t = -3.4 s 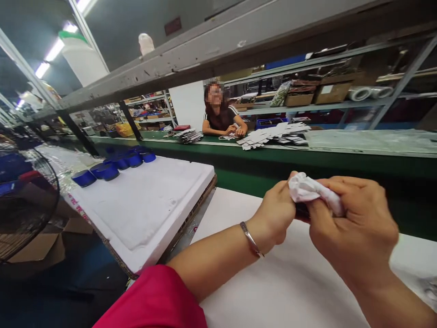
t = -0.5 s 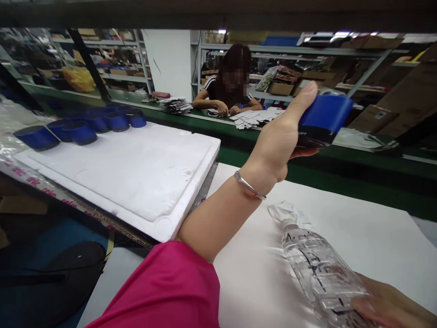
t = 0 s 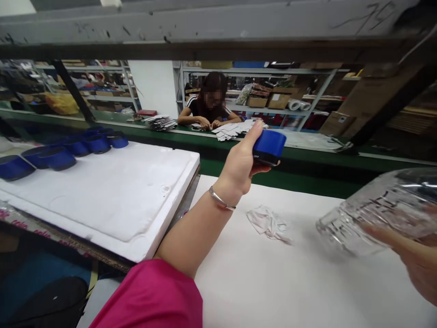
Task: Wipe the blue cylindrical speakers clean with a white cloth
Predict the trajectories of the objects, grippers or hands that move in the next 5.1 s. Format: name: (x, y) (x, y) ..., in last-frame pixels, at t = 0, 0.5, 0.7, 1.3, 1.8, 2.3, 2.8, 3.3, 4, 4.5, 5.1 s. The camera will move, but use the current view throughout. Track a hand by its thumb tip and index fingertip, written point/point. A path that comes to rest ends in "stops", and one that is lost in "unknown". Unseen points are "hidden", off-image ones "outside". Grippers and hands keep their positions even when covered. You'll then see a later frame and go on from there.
blue cylindrical speaker: (269, 148) (262, 151) (262, 152) (272, 170) (271, 173) (265, 176) (264, 179) (255, 171) (258, 176) (259, 171) (266, 174)
white cloth: (269, 224) (269, 224) (263, 220) (306, 167) (294, 177) (289, 170) (286, 172) (273, 177) (275, 173) (271, 176) (319, 171)
left hand: (257, 111)/(269, 133) (259, 120)/(264, 139) (257, 124)/(264, 142) (271, 151)/(275, 160) (278, 144)/(270, 164) (261, 160)/(268, 166) (260, 165)/(270, 170) (252, 160)/(258, 166) (257, 162)/(261, 168) (256, 163)/(262, 168) (259, 160)/(276, 167)

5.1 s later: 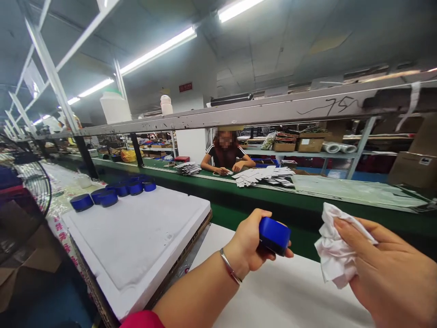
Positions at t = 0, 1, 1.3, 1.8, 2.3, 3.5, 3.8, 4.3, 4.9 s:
blue cylindrical speaker: (274, 235) (284, 243) (277, 251) (274, 229) (286, 238) (284, 231) (283, 239) (282, 237) (275, 230)
white cloth: (338, 244) (308, 236) (288, 241) (305, 241) (306, 245) (325, 238) (302, 242) (315, 243) (322, 242)
left hand: (266, 216)/(284, 229) (274, 219)/(281, 229) (275, 218)/(281, 227) (263, 205)/(273, 218) (269, 207)/(284, 226) (267, 196)/(288, 214) (288, 205)/(287, 236) (258, 209)/(300, 230) (253, 207)/(283, 224)
right hand: (331, 213)/(340, 215) (303, 225)/(304, 229) (278, 234)/(284, 239) (302, 226)/(306, 229) (298, 232)/(311, 238) (324, 223)/(332, 227) (295, 227)/(308, 242) (310, 224)/(313, 233) (321, 224)/(326, 233)

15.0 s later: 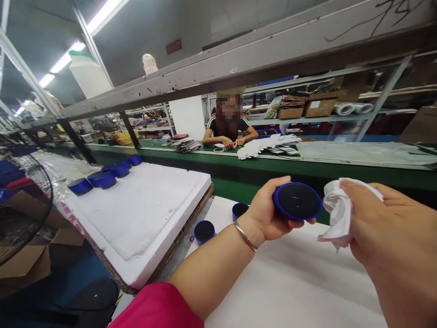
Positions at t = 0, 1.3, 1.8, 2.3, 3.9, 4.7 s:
white cloth: (341, 210) (372, 197) (358, 199) (346, 200) hidden hidden
blue cylindrical speaker: (298, 202) (343, 214) (323, 220) (322, 225) (335, 221) (337, 214)
left hand: (289, 177)/(304, 192) (355, 199)/(336, 204) (285, 184)/(312, 196) (293, 175)/(307, 209) (333, 175)/(340, 211) (345, 181)/(324, 190)
right hand: (329, 189)/(332, 199) (367, 183)/(360, 185) unknown

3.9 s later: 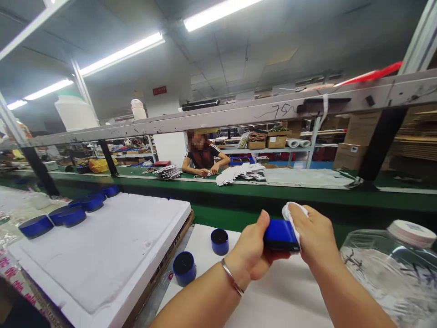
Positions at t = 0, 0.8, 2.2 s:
blue cylindrical speaker: (281, 236) (277, 229) (273, 227)
left hand: (271, 200)/(285, 227) (270, 206)/(272, 211) (269, 206)/(273, 208)

